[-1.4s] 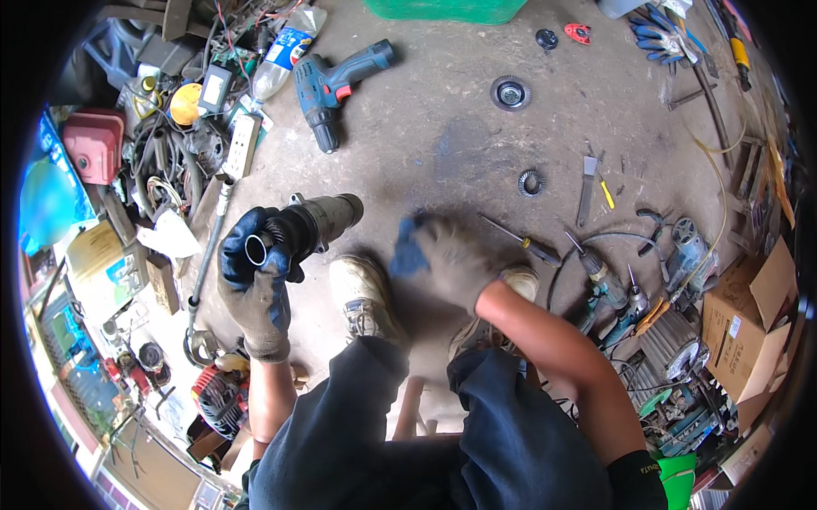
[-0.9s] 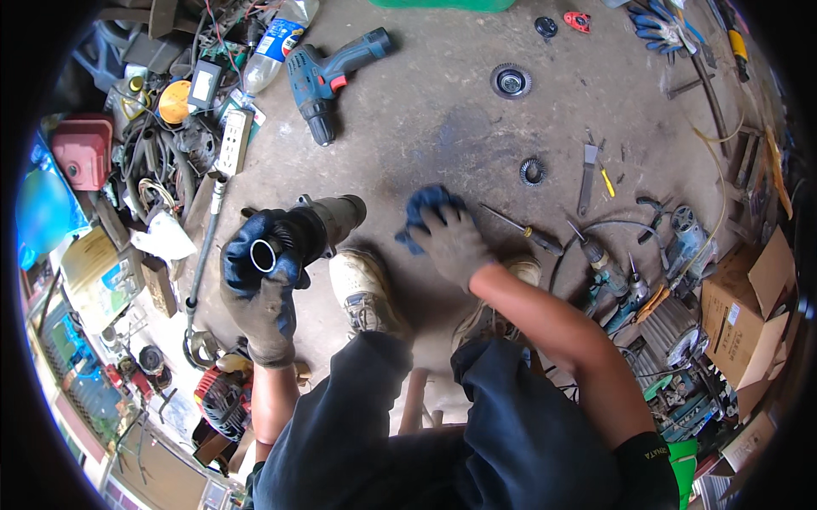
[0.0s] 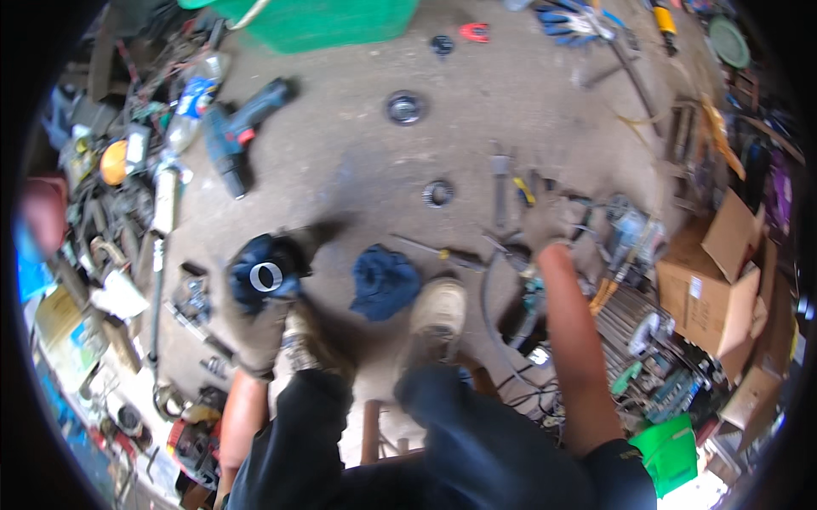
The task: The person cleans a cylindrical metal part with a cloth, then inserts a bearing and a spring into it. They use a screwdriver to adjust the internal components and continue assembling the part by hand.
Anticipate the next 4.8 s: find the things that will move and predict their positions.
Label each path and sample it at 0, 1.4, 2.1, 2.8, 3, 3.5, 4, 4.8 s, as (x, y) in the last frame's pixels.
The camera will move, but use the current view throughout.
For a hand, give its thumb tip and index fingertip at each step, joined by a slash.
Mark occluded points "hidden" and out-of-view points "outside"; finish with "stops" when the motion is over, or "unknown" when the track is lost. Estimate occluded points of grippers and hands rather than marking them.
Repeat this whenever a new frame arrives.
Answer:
cylindrical metal part with spring: (283, 258) (285, 268) (287, 279) (290, 284) (289, 283) (291, 284) (284, 269) (287, 274)
small yellow-handled screwdriver: (523, 190) (451, 268) (357, 315) (344, 328) (341, 327) (339, 326) (340, 317) (324, 321)
left hand: (283, 284)/(254, 252) (292, 304)/(265, 264) (303, 315)/(274, 278) (311, 323)/(278, 288) (313, 316)/(285, 287) (313, 311)/(295, 288) (297, 302)/(268, 281) (297, 311)/(268, 287)
right hand: (520, 199)/(534, 181) (467, 269)/(460, 255) (372, 345)/(347, 290) (354, 348)/(330, 295) (351, 347)/(331, 302) (347, 346)/(335, 310) (351, 336)/(341, 301) (342, 344)/(327, 315)

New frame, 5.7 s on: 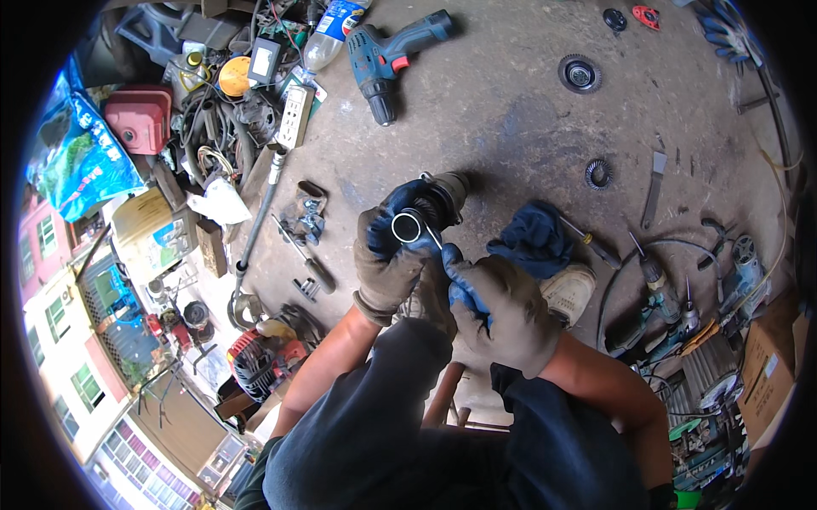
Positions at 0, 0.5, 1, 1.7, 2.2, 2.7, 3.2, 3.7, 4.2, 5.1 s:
cylindrical metal part with spring: (426, 208) (428, 214) (451, 227) (449, 211) (454, 240) (473, 243) (460, 228) (466, 252) (449, 259) (466, 258)
small yellow-handled screwdriver: (453, 268) (459, 261) (481, 253) (486, 244) (494, 262) (502, 262) (500, 268) (510, 267) (498, 285) (495, 280)
left hand: (430, 249)/(402, 213) (433, 253)/(411, 216) (456, 254)/(443, 213) (479, 230)/(450, 181) (475, 251)/(465, 213) (486, 264)/(486, 210) (487, 247)/(464, 194) (487, 259)/(480, 222) (476, 261)/(470, 232) (484, 266)/(485, 231)
right hand: (455, 304)/(451, 268) (463, 296)/(461, 258) (500, 279)/(490, 250) (495, 279)/(486, 242) (506, 300)/(490, 259) (525, 296)/(498, 247) (506, 303)/(495, 259) (527, 303)/(510, 259) (513, 326)/(498, 279) (515, 315)/(499, 275)

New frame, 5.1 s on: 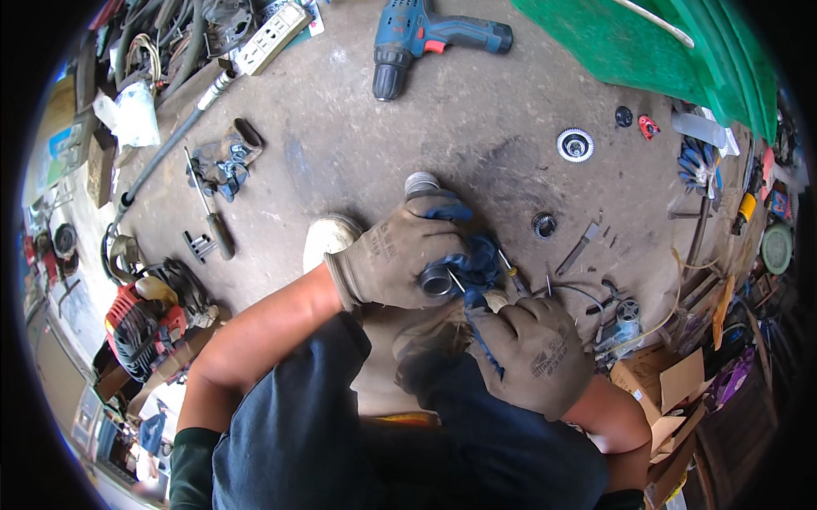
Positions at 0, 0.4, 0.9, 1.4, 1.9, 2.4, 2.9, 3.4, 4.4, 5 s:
cylindrical metal part with spring: (434, 277) (454, 250) (443, 250) (444, 253) (452, 284) (459, 273) (494, 222) (504, 185) (514, 202) (503, 204)
small yellow-handled screwdriver: (474, 311) (498, 291) (486, 295) (483, 291) (513, 296) (519, 313) (552, 291) (555, 267) (550, 266) (519, 258)
left hand: (448, 289)/(465, 259) (461, 272)/(467, 214) (472, 262)/(467, 223) (469, 261)/(467, 231) (462, 291)/(473, 259) (469, 293)/(480, 244) (492, 249)/(507, 195) (501, 216)/(505, 160) (502, 231)/(508, 173) (493, 234)/(504, 177)
right hand: (487, 345)/(481, 308) (502, 325)/(498, 286) (484, 331)/(485, 293) (493, 318)/(489, 289) (511, 319)/(503, 288) (521, 337)/(517, 297) (550, 311)/(549, 268) (549, 277)/(551, 241) (540, 265)/(541, 248) (515, 274)/(520, 251)

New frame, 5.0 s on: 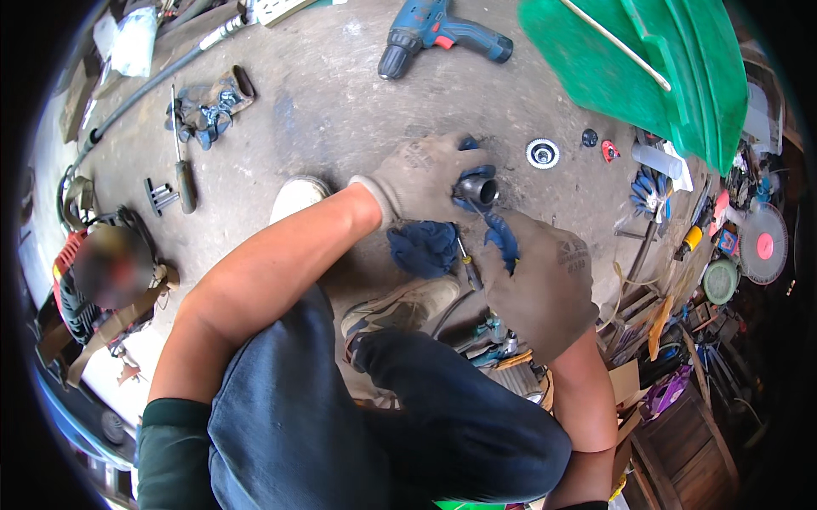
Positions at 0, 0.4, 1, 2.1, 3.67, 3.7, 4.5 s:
cylindrical metal part with spring: (477, 190) (432, 217) (427, 226) (464, 194) (427, 210) (429, 210) (432, 185)
small yellow-handled screwdriver: (497, 232) (522, 259) (487, 248) (469, 237) (470, 228) (470, 230) (487, 222)
left hand: (464, 216)/(483, 167) (434, 233)/(454, 189) (432, 240)/(449, 198) (461, 213)/(469, 172) (432, 228)/(454, 183) (433, 227)/(456, 184) (438, 206)/(445, 163)
right hand: (493, 245)/(497, 227) (520, 262)/(516, 242) (486, 254)/(488, 242) (473, 263)/(475, 229) (471, 246)/(478, 232) (472, 246)/(478, 231) (484, 230)/(487, 216)

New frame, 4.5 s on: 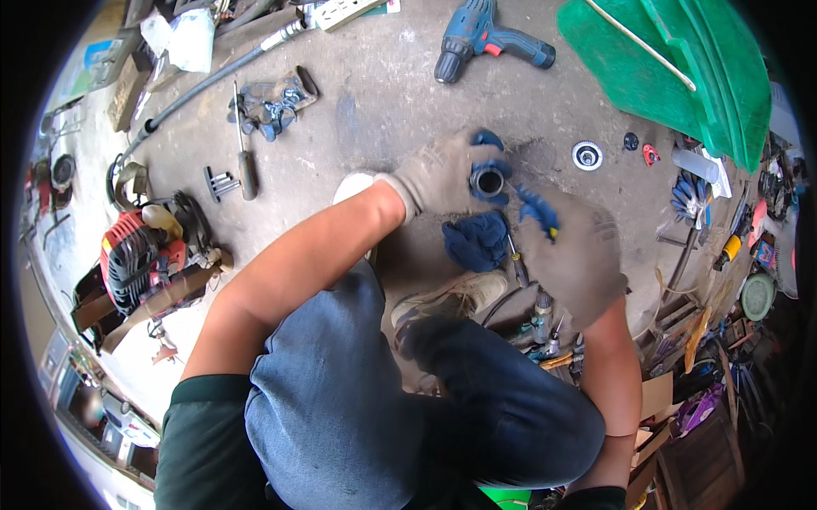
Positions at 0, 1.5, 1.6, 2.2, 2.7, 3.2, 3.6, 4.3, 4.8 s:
cylindrical metal part with spring: (486, 181) (509, 191) (509, 190) (488, 214) (482, 211) (484, 221) (496, 185) (504, 177) (515, 199)
small yellow-handled screwdriver: (536, 213) (525, 231) (524, 231) (544, 252) (544, 226) (518, 220) (555, 237) (524, 212) (521, 231)
left hand: (492, 201)/(498, 161) (500, 214)/(517, 168) (501, 212)/(516, 168) (494, 228)/(504, 188) (490, 226)/(497, 190) (490, 226)/(502, 193) (503, 206)/(508, 164) (499, 196)/(512, 157) (504, 217)/(522, 170)
right hand: (534, 220)/(536, 208) (524, 244)/(528, 214) (522, 244)/(526, 221) (536, 254)/(540, 236) (538, 234)/(538, 204) (520, 224)/(527, 213) (543, 235)/(545, 221) (522, 219)/(531, 212) (523, 237)/(531, 224)

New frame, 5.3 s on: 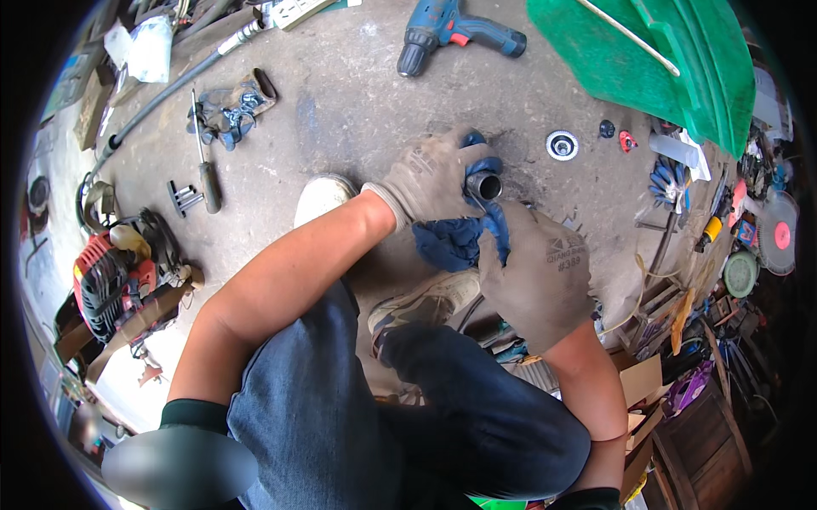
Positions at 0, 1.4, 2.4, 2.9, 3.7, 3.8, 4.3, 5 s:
cylindrical metal part with spring: (483, 186) (421, 208) (441, 210) (482, 166) (497, 189) (497, 191) (463, 175) (463, 222)
small yellow-handled screwdriver: (494, 223) (477, 216) (475, 214) (530, 238) (511, 223) (507, 224) (480, 224) (549, 273)
left hand: (475, 198)/(487, 162) (444, 218)/(458, 188) (449, 217)/(466, 183) (484, 190)/(484, 149) (484, 206)/(497, 163) (484, 206)/(496, 164) (469, 197)/(472, 155) (462, 249)/(476, 181)
right hand: (491, 230)/(502, 224) (486, 261)/(485, 221) (489, 245)/(487, 223) (522, 251)/(522, 214) (518, 247)/(519, 223) (516, 245)/(517, 230) (500, 245)/(498, 223) (538, 282)/(544, 249)

